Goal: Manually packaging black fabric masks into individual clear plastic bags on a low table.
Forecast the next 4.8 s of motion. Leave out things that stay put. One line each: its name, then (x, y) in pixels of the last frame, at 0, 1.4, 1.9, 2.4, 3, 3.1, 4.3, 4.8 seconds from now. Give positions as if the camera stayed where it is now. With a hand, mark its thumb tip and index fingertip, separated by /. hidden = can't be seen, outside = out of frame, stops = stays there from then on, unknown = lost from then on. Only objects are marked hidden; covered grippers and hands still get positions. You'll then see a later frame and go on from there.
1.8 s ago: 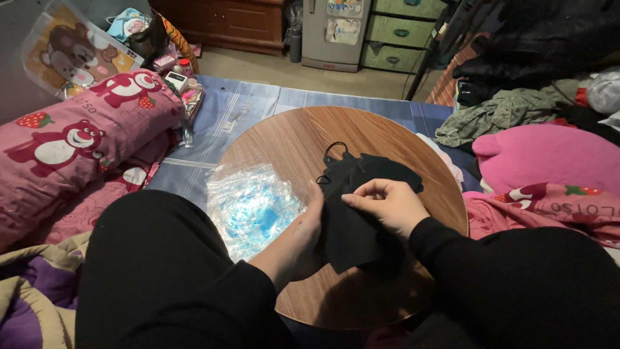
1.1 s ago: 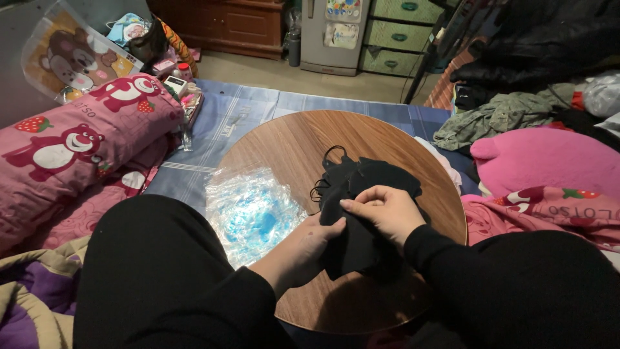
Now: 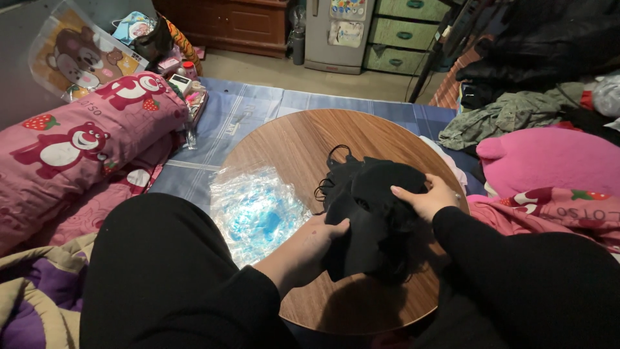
black fabric mask: (392, 192) (355, 226) (355, 234) hidden hidden hidden hidden hidden
black fabric mask: hidden hidden hidden hidden hidden (391, 185) (395, 194) (411, 181)
left hand: (353, 218)/(352, 217) (349, 216)/(356, 219) (357, 196)/(359, 217) (363, 224)/(359, 224) (354, 208)/(351, 210) (350, 205)/(347, 209) (361, 222)/(358, 232) (359, 224)/(355, 232)
right hand: (394, 190)/(423, 179) (354, 209)/(362, 207) (352, 216)/(361, 213) (352, 219)/(363, 219) (356, 215)/(363, 206) (360, 219)/(364, 210) (404, 188)/(436, 180) (432, 163)/(438, 167)

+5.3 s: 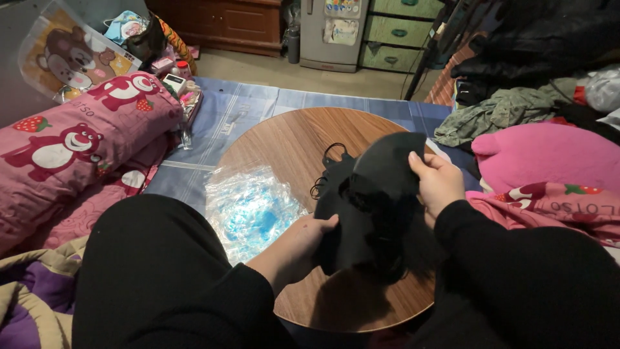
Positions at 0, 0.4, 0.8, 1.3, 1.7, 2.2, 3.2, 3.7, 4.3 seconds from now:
black fabric mask: (389, 176) (351, 220) (350, 231) hidden hidden hidden hidden hidden hidden
left hand: (344, 212)/(341, 216) (344, 209)/(341, 216) (348, 207)/(344, 215) (352, 207)/(348, 218) (346, 203)/(343, 218) (337, 190)/(340, 210) (332, 193)/(333, 216) (330, 197)/(335, 220) (331, 199)/(335, 223)
right hand: (413, 155)/(413, 159) (383, 178)/(386, 178) (357, 207)/(363, 203) (351, 218)/(357, 216) (352, 216)/(359, 216) (355, 209)/(361, 205) (363, 156)/(369, 159) (422, 163)/(429, 174) (393, 166)/(394, 166)

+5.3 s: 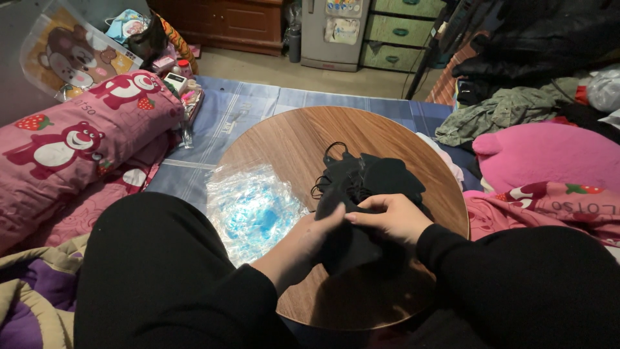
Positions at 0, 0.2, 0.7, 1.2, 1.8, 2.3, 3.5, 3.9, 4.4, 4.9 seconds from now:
stack of black fabric masks: (347, 237) (347, 237) (346, 234) (338, 215) (356, 242) (352, 237) (346, 233) (347, 229) (340, 219) (353, 239)
black fabric mask: hidden hidden hidden (390, 176) (393, 183) (400, 181) (348, 230) hidden hidden hidden
left hand: (347, 194)/(345, 217) (348, 207)/(344, 220) (344, 200)/(343, 214) (324, 187)/(323, 201) (357, 216)/(353, 226) (348, 210)/(345, 220) (341, 190)/(346, 207) (345, 201)/(343, 211) (335, 192)/(335, 204) (354, 209)/(351, 221)
right hand: (348, 220)/(354, 214) (350, 218)/(357, 215) (349, 213)/(354, 198) (378, 198)/(384, 198) (400, 189)/(425, 183) (393, 186)/(416, 177) (351, 216)/(356, 211) (350, 215)/(357, 205) (369, 195)/(374, 197) (399, 188)/(421, 194)

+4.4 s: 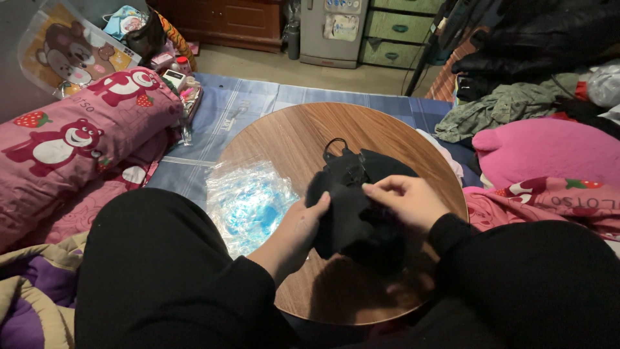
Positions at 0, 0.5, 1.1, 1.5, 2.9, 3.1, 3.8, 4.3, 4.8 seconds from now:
stack of black fabric masks: (339, 215) (352, 234) (352, 238) (352, 236) (346, 227) (346, 227) (346, 229) (347, 225) (344, 221)
black fabric mask: (389, 171) (392, 181) (401, 190) (399, 183) (345, 222) hidden hidden hidden hidden
left hand: (333, 188)/(333, 200) (353, 205)/(349, 217) (354, 209)/(350, 222) (353, 207)/(348, 221) (328, 172)/(344, 197) (343, 183)/(345, 204) (351, 201)/(340, 209) (347, 196)/(341, 206) (346, 195)/(342, 203)
right hand: (368, 191)/(373, 193) (398, 184)/(420, 190) (406, 192)/(417, 197) (413, 184)/(422, 191) (358, 213)/(361, 206) (357, 214)/(361, 207) (354, 217)/(363, 214) (360, 208)/(363, 201) (407, 176)/(412, 185)

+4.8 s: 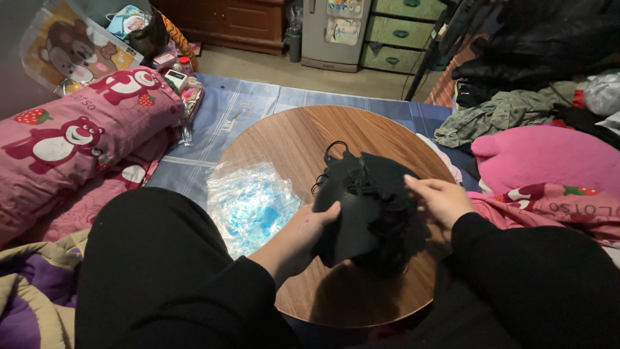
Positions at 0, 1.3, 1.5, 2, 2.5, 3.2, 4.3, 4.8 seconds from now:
stack of black fabric masks: (345, 223) (346, 223) (340, 230) (346, 223) (346, 224) (345, 225) (340, 213) (355, 231)
black fabric mask: (391, 182) (382, 163) (363, 195) (348, 215) hidden hidden hidden hidden
left hand: (347, 197)/(342, 205) (345, 202)/(340, 209) (348, 201)/(341, 204) (324, 169)/(344, 196) (346, 192)/(340, 202) (346, 196)/(342, 204) (339, 186)/(335, 199) (356, 202)/(350, 212)
right hand: (407, 179)/(412, 188) (403, 151)/(407, 151) (377, 170)/(375, 170) (359, 203)/(365, 196) (355, 208)/(361, 200) (351, 206)/(359, 198) (375, 207)/(375, 199) (389, 184)/(413, 192)

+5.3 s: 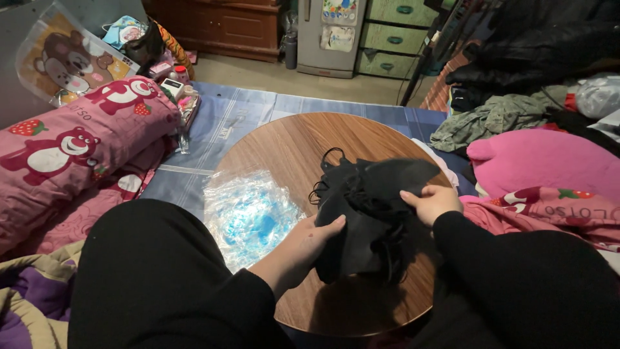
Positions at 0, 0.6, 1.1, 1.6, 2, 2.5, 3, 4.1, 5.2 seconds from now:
stack of black fabric masks: (351, 238) (347, 238) (338, 235) (343, 233) (343, 234) (342, 231) (345, 234) (355, 246) (348, 235)
black fabric mask: (399, 186) (386, 174) (348, 221) (345, 227) hidden hidden hidden hidden hidden
black fabric mask: hidden hidden hidden hidden hidden hidden (385, 178) (390, 186) (399, 156)
left hand: (353, 211)/(347, 223) (349, 211)/(341, 221) (347, 211)/(343, 216) (315, 176)/(333, 208) (337, 187)/(341, 215) (346, 204)/(343, 216) (351, 205)/(346, 216) (361, 222)/(353, 232) (348, 207)/(338, 218)
right hand: (405, 197)/(419, 197) (394, 154)/(405, 159) (364, 217)/(365, 202) (355, 223)/(356, 210) (354, 224)/(356, 212) (356, 226)/(359, 214) (353, 227)/(356, 207) (395, 192)/(411, 199) (422, 145)/(427, 143)

